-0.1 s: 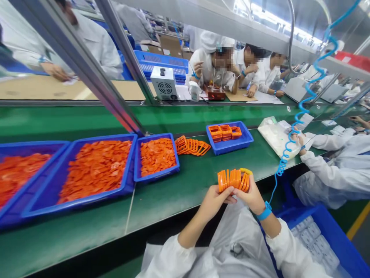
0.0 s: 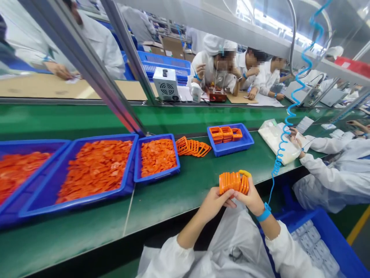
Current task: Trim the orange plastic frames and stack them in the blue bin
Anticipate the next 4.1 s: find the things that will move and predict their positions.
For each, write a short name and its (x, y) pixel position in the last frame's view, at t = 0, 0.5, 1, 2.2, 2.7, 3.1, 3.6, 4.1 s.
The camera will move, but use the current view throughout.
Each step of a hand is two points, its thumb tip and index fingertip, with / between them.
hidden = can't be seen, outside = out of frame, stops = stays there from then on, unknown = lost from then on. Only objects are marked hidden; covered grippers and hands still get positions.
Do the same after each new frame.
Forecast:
stack of orange plastic frames: (231, 182) (224, 176) (207, 176) (217, 183) (223, 179) (233, 164) (234, 163) (236, 163)
stack of orange plastic frames: (242, 183) (240, 176) (261, 158) (263, 160) stops
left hand: (235, 190)/(236, 197) (231, 180)/(233, 187) (214, 179)/(218, 184) (223, 192)/(227, 199) (226, 192)/(228, 185) (219, 182)/(223, 180) stops
right hand: (232, 193)/(239, 173) (230, 184)/(239, 169) (259, 166)/(262, 152) (217, 200)/(219, 164) (216, 189)/(216, 170) (230, 171)/(228, 158) (232, 172)/(233, 151) (235, 171)/(241, 155)

